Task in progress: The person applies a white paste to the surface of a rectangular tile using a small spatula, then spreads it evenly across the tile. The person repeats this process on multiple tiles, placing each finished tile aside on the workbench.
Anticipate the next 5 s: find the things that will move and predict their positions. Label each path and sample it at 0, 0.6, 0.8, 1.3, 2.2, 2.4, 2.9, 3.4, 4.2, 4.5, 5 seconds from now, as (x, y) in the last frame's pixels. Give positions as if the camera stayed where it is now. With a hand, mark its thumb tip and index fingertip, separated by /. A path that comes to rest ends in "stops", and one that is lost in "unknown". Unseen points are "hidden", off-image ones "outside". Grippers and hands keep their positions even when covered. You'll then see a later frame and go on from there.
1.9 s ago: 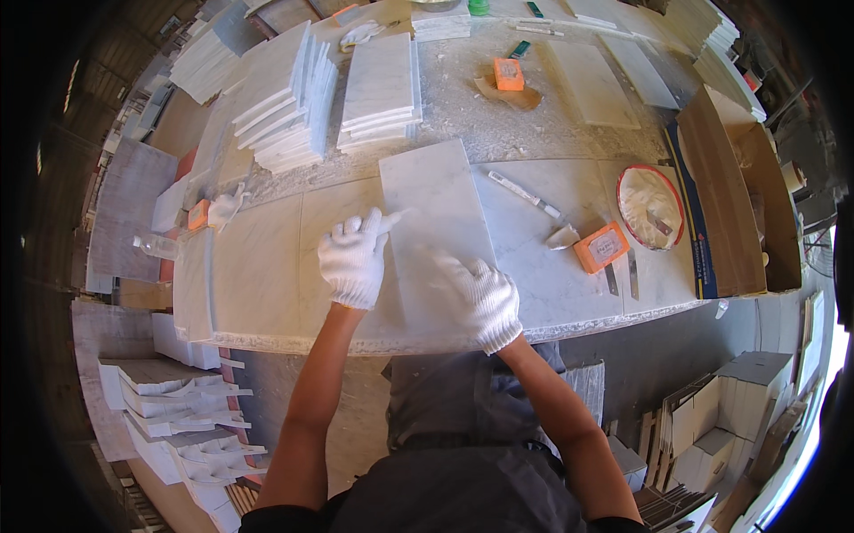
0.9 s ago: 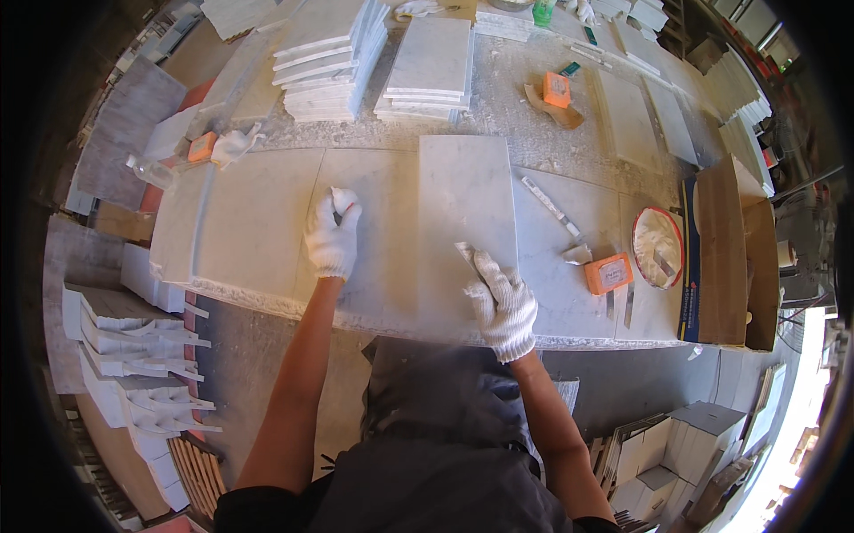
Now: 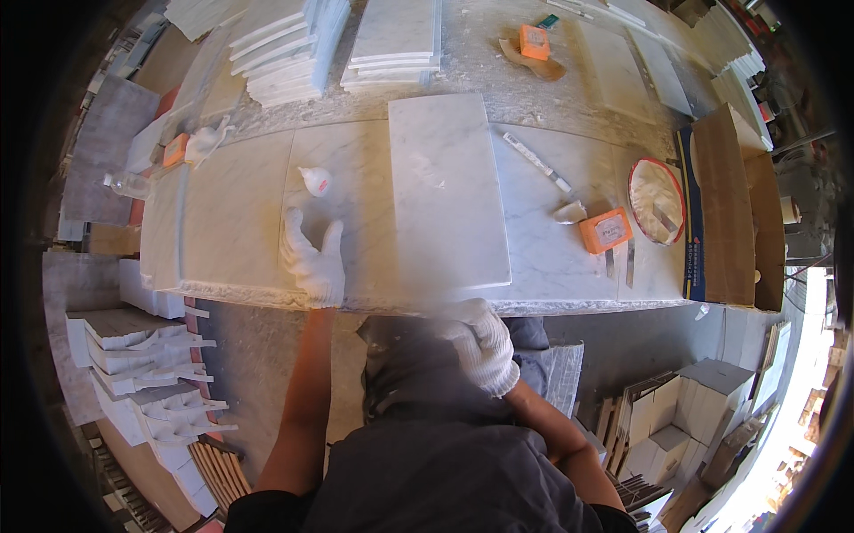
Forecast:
thin metal scraper blade: hidden (459, 204) (462, 204) hidden hidden hidden (442, 275) (483, 272) (497, 271) (496, 248) (498, 244)
left hand: (337, 226)/(293, 209) (331, 228)/(318, 215) (331, 226)/(320, 214) (334, 229)/(324, 220) (411, 255)/(370, 218) (434, 262)/(417, 238) (412, 253)/(412, 236) (452, 263)/(424, 220) (432, 255)/(433, 257) (434, 257)/(414, 228) (447, 187)/(404, 142)
right hand: (445, 329)/(444, 314) (472, 227)/(478, 203) (473, 231)/(480, 203) (470, 240)/(472, 218) (454, 258)/(448, 242) (444, 276)/(437, 262) (470, 294)/(455, 276) (495, 295)/(491, 293) (505, 294)/(498, 293) (498, 273)/(493, 269) (502, 267)/(492, 276)

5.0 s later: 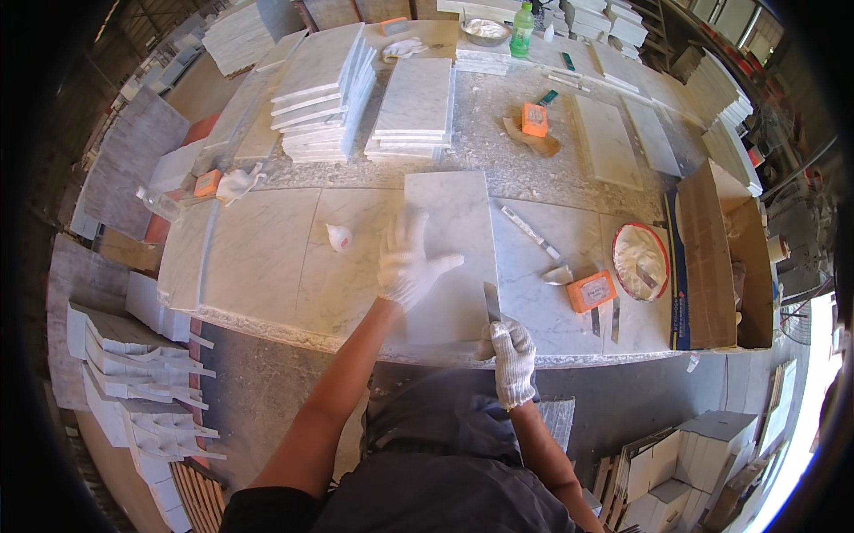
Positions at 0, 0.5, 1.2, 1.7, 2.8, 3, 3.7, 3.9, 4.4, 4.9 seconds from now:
thin metal scraper blade: (492, 304) (496, 303) (542, 313) (544, 315) (520, 324) (521, 323) (566, 335) (562, 326) (531, 278) (447, 220)
left hand: (451, 253)/(417, 211) (469, 307)/(472, 263) (472, 298)/(467, 256) (446, 332)/(462, 309) (332, 369)/(323, 362) (360, 392)/(360, 384) (438, 202)/(420, 172) (483, 309)/(490, 272) (402, 312)/(393, 286) (406, 301)/(401, 277)
right hand: (495, 324)/(486, 332) (498, 324)/(490, 328) (538, 333)/(530, 327) (543, 338)/(533, 334) (526, 342)/(523, 337) (522, 345)/(519, 343) (556, 353)/(550, 346) (551, 343)/(546, 338) (527, 307)/(524, 290) (466, 237)/(465, 220)

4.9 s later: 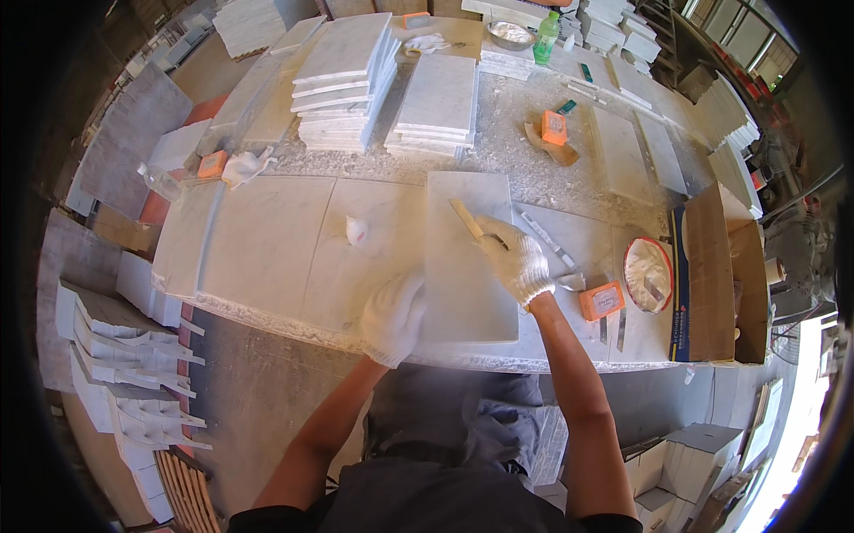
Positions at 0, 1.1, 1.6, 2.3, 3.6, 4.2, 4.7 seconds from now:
thin metal scraper blade: (468, 221) (445, 217) (441, 215) (441, 224) (554, 317) (578, 316) (554, 318)
left hand: (422, 300)/(419, 276) (427, 307)/(426, 281) (433, 315)/(434, 284) (432, 313)/(432, 287) (476, 321)/(479, 287) (496, 351)/(507, 317) (480, 214)/(467, 180)
right hand: (486, 240)/(485, 222) (463, 234)/(458, 220) (456, 230)/(444, 213) (464, 244)/(438, 224) (538, 340)/(537, 333) (562, 333)/(558, 326) (546, 344)/(546, 330)

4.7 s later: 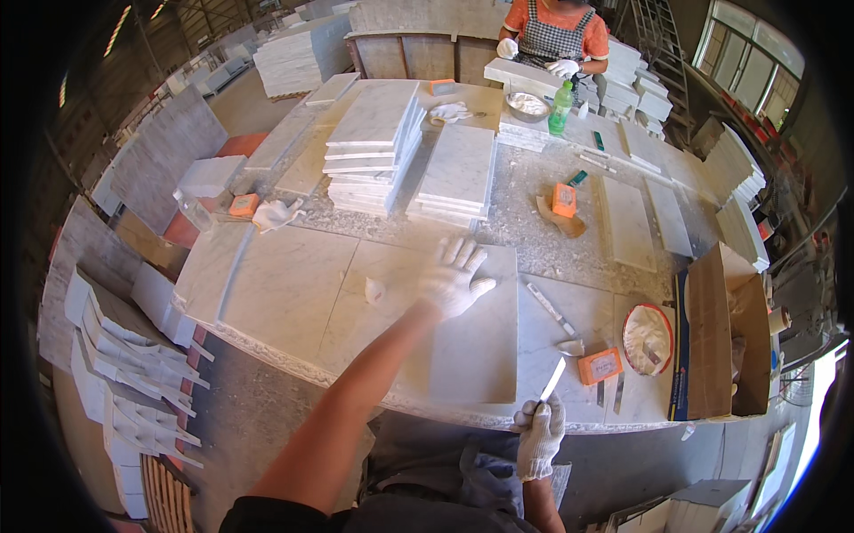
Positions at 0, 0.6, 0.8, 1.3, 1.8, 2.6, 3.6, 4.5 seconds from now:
thin metal scraper blade: (552, 381) (576, 384) (593, 390) (567, 392) (550, 399) (569, 416) (568, 412) (535, 407)
left hand: (490, 283)/(480, 250) (502, 458)/(521, 431) (505, 434)/(522, 407) (499, 298)/(501, 267) (511, 300)/(516, 265) (522, 369)/(531, 334) (488, 482)/(499, 462) (490, 489)/(495, 473)
right hand: (543, 406)/(545, 392) (565, 409)/(574, 391) (577, 412)/(590, 396) (556, 420)/(567, 399) (543, 425)/(550, 404) (561, 443)/(570, 421) (558, 434)/(568, 420) (538, 421)/(535, 414)

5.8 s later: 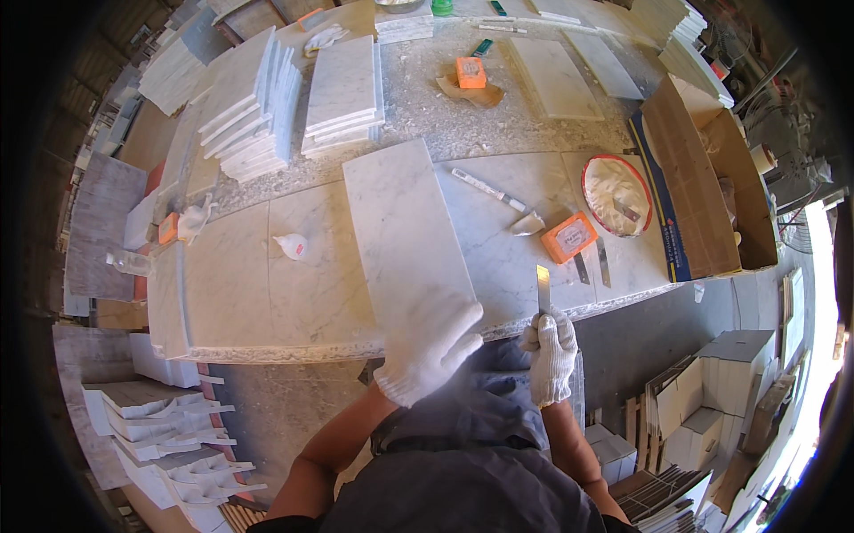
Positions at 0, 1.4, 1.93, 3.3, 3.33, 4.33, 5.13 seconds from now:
thin metal scraper blade: (543, 292) (597, 211) (599, 213) (481, 267) (480, 268) (565, 240) (510, 310)
left hand: (479, 340)/(476, 312) (427, 320)/(424, 306) (427, 319)/(424, 305) (437, 319)/(434, 307) stops
right hand: (546, 317)/(539, 317) (608, 228)/(606, 219) (610, 226)/(609, 215) (500, 287)/(500, 275) (499, 287)/(499, 274) (554, 269)/(546, 253) (510, 306)/(501, 307)

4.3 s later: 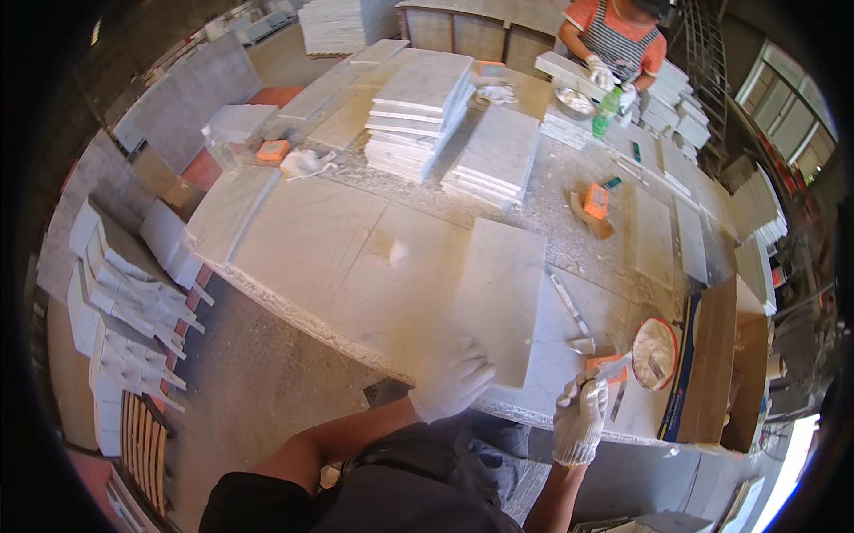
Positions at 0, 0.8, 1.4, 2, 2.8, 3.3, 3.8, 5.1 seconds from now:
small white squeeze bottle: (399, 252) (399, 252) (399, 252) (397, 254) (392, 253) (426, 297) (430, 296) (435, 294)
thin metal scraper blade: (611, 369) (539, 402) (558, 387) (553, 391) (542, 401) (546, 383) (561, 383) (530, 357)
left hand: (487, 383)/(492, 370) (488, 382)/(491, 370) (468, 369)/(473, 359) (403, 272)/(380, 246) (399, 258)/(386, 247) (435, 305)/(432, 302) (443, 301)/(437, 295) (445, 301)/(438, 289)
right hand: (594, 386)/(591, 372) (542, 399)/(533, 397) (542, 404)/(539, 400) (542, 406)/(536, 403) (543, 407)/(539, 408) (546, 401)/(550, 381) (552, 396)/(561, 376) (530, 375)/(537, 354)

